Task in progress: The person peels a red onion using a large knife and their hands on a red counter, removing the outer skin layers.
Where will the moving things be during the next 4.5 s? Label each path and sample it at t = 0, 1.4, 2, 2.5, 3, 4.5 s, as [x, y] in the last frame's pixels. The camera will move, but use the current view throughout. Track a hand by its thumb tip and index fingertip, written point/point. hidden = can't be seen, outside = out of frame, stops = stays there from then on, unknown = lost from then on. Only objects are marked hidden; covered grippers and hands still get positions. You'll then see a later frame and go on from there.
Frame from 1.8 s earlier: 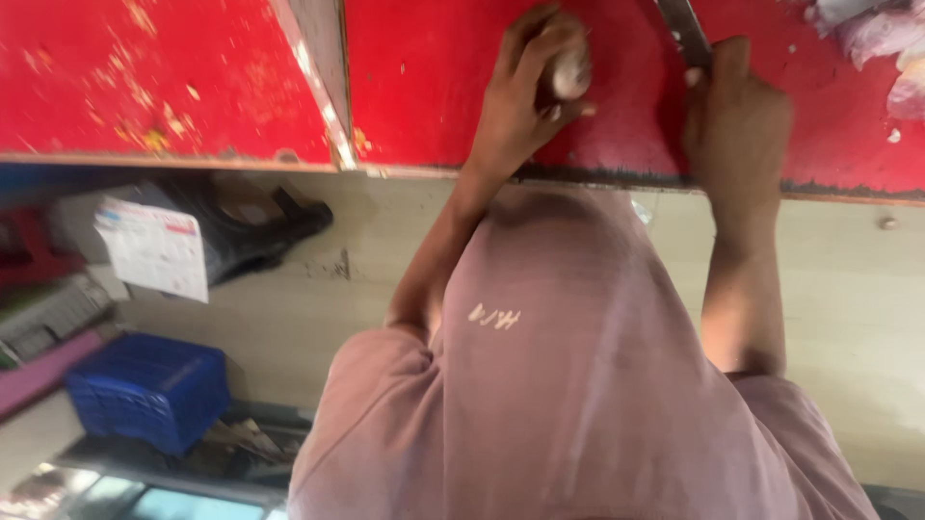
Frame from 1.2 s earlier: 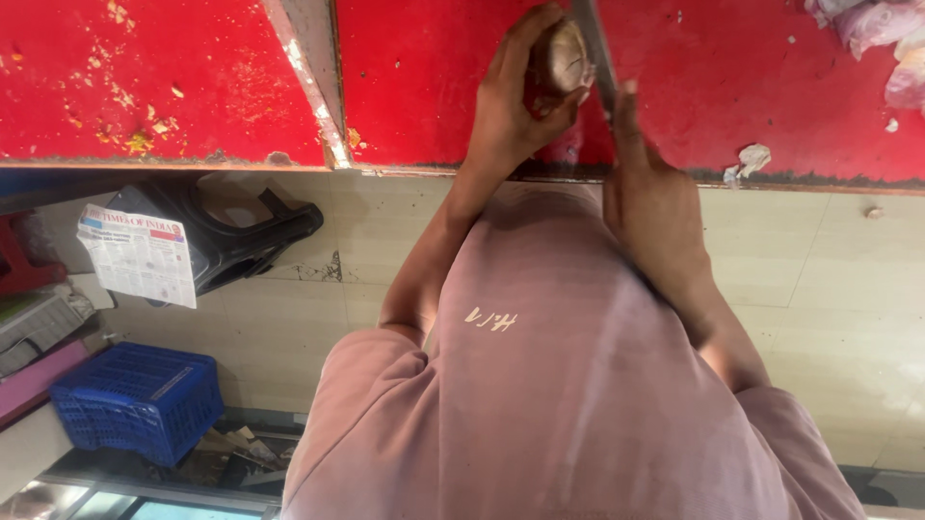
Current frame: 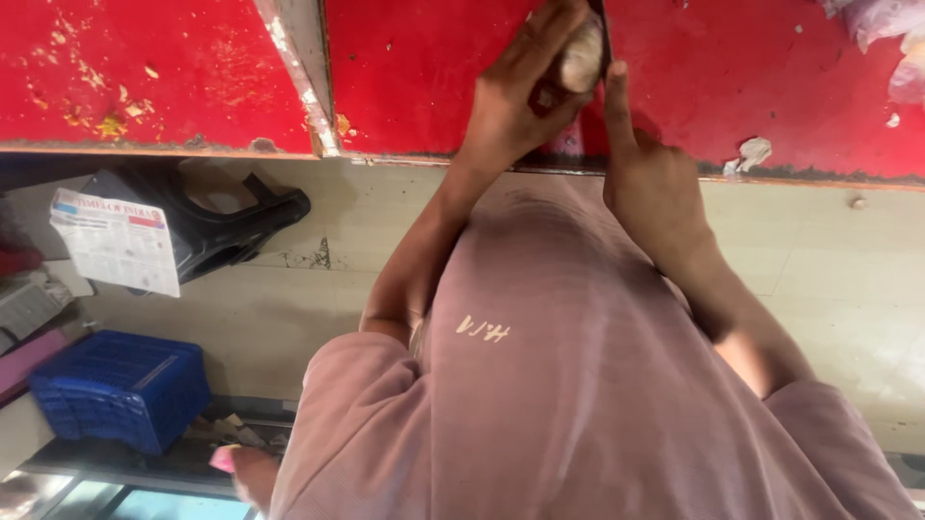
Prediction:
red onion: [581, 55] [589, 32] [601, 50] [599, 33] [563, 55] [547, 37]
large knife: [606, 51] [633, 50] [631, 62] [622, 67] [706, 49] [569, 135]
left hand: [588, 91]/[576, 5] [592, 81]/outside [599, 92]/outside [608, 85]/outside [560, 92]/outside [491, 26]/outside
right hand: [628, 155]/[622, 73] [650, 157]/[666, 84] [655, 175]/[655, 90] [636, 166]/[637, 87] [726, 153]/[729, 69] [583, 164]/[628, 155]

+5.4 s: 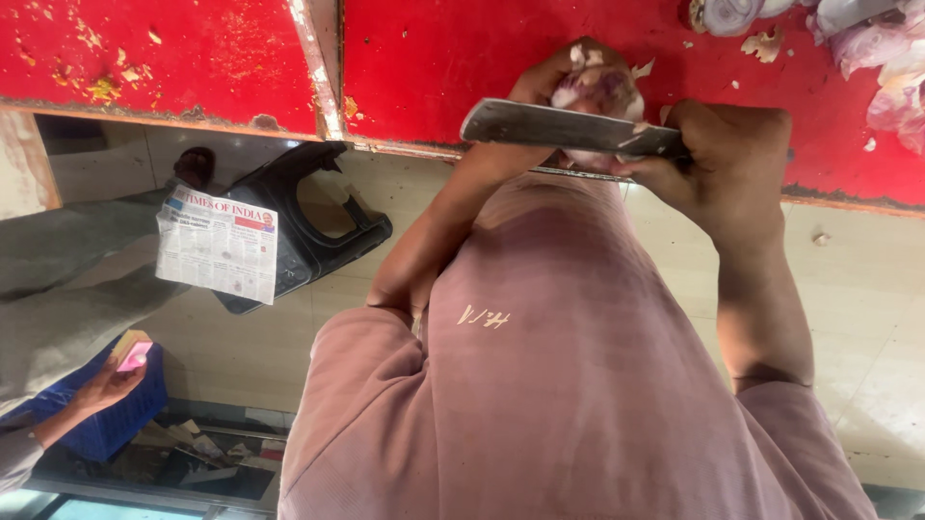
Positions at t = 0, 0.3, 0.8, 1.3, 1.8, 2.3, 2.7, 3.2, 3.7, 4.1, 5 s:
red onion: [597, 104] [575, 74] [625, 103] [602, 51] [572, 106] [557, 41] [560, 38] [612, 110] [620, 107] [572, 28] [592, 113]
large knife: [614, 136] [626, 157] [635, 133] [639, 134] [665, 124] [615, 192] [811, 49] [655, 53] [725, 52] [772, 83] [595, 65]
thin strip of onion skin: hidden hidden hidden hidden [627, 146] [575, 125] [748, 104] [693, 64] [693, 64] [693, 64] hidden
thick curved onion layer: hidden hidden hidden hidden hidden hidden hidden hidden [676, 106] [664, 191] [644, 68]
left hand: [597, 122]/[617, 76] [544, 52]/[560, 23] [630, 79]/[640, 74] [559, 9]/[595, 29] [543, 20]/[585, 18] [529, 1]/[568, 6] [543, 18]/outside [636, 107]/[615, 45] [639, 88]/outside [533, 0]/outside [568, 55]/[593, 54]
right hand: [605, 175]/[676, 155] [648, 176]/[675, 167] [616, 176]/[703, 138] [636, 165]/[705, 163] [659, 158]/[708, 160] [626, 207]/[673, 198] [742, 145]/[780, 115] [648, 161]/[641, 144] [653, 121]/[660, 108] [673, 141]/[672, 161] [579, 136]/[620, 115]

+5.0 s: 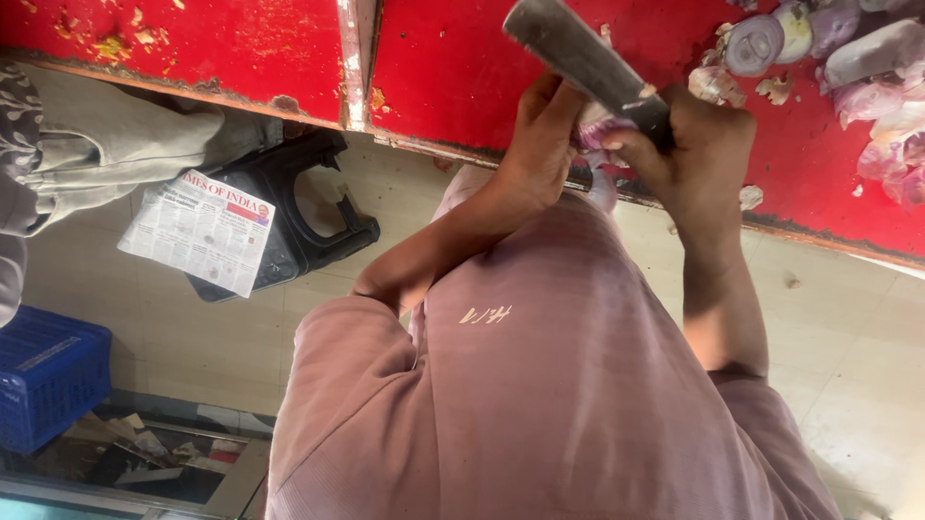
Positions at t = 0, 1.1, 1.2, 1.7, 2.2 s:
large knife: [614, 84] [585, 129] [550, 158] [729, 25] [674, 39]
small pale purple onion peel: [600, 182] [565, 136] [567, 134] [701, 64] hidden
right hand: [595, 149]/[631, 133] [588, 168]/[619, 168] [569, 177]/[594, 166] [729, 46]/[730, 31] [681, 76]/[697, 79]

